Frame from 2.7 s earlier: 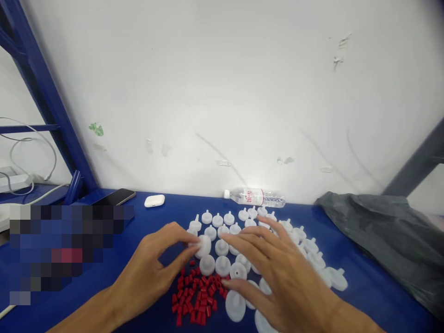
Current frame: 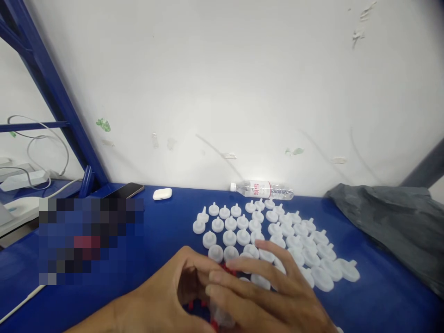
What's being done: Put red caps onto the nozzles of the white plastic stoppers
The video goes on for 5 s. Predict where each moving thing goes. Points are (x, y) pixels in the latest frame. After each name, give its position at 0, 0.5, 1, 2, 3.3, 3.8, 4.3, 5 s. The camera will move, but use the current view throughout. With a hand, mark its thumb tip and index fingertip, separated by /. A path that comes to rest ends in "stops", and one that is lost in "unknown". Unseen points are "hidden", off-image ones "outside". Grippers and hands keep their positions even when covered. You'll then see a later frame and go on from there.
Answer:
white plastic stopper: (222, 309) (184, 233) (182, 232) hidden (182, 233) stops
white plastic stopper: (244, 292) (244, 292) (242, 317) (244, 272) (246, 276) (238, 298) (227, 292) (175, 256)
small red cap: hidden hidden hidden (210, 252) (229, 275) hidden hidden (173, 251)
left hand: outside/(228, 305) (195, 225)/(189, 233) (186, 227)/(190, 224) (207, 255)/(214, 253) (225, 278)/(226, 280) (215, 293)/(228, 304) (203, 268)/(191, 296) (183, 242)/(177, 247)
right hand: (227, 297)/(214, 282) (245, 274)/(242, 272) (241, 309)/(248, 318) (247, 276)/(237, 254) (246, 285)/(235, 262) (236, 305)/(224, 273) (226, 312)/(220, 267) (256, 254)/(250, 265)

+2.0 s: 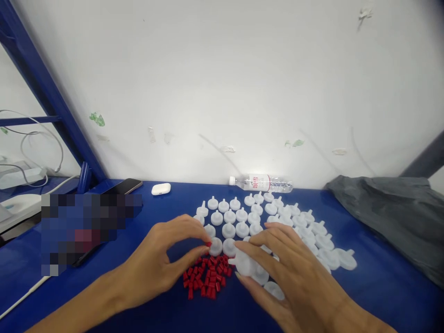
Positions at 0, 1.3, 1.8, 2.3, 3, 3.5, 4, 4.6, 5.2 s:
white plastic stopper: (243, 263) (245, 267) (236, 288) (225, 282) (174, 249) hidden hidden (175, 252) (175, 252)
white plastic stopper: (244, 253) (244, 253) (244, 253) (244, 253) (244, 253) (241, 265) (252, 278) (247, 277) (237, 290)
small red cap: (209, 244) (227, 267) hidden hidden (172, 244) hidden hidden (172, 244) (172, 244)
left hand: (206, 247)/(213, 245) (224, 269)/(225, 272) (214, 284)/(227, 294) (202, 260)/(190, 287) (182, 236)/(177, 240) (191, 248)/(196, 255) (215, 267)/(227, 265) (223, 276)/(232, 274) (215, 295)/(218, 308)
right hand: (246, 267)/(236, 246) (245, 275)/(234, 254) (235, 295)/(223, 265) (225, 301)/(219, 259) (255, 246)/(249, 256) (249, 265)/(238, 273) (235, 304)/(243, 275) (241, 303)/(239, 279) (230, 304)/(230, 292)

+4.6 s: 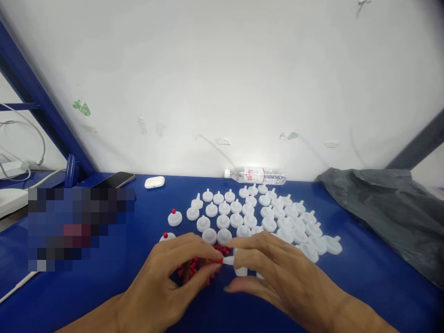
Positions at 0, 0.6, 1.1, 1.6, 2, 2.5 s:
white plastic stopper: (239, 264) (229, 276) (162, 214) (154, 228) hidden hidden
white plastic stopper: (224, 237) (224, 237) (224, 237) (224, 237) (224, 237) (245, 237)
left hand: (217, 264)/(225, 262) (208, 282)/(211, 294) (151, 209)/(131, 228) (171, 216)/(172, 221) (183, 241)/(185, 251) (186, 240)/(189, 247)
right hand: (233, 288)/(232, 266) (223, 289)/(223, 279) (240, 245)/(234, 241) (229, 270)/(218, 239) (230, 270)/(220, 238) (246, 248)/(236, 235)

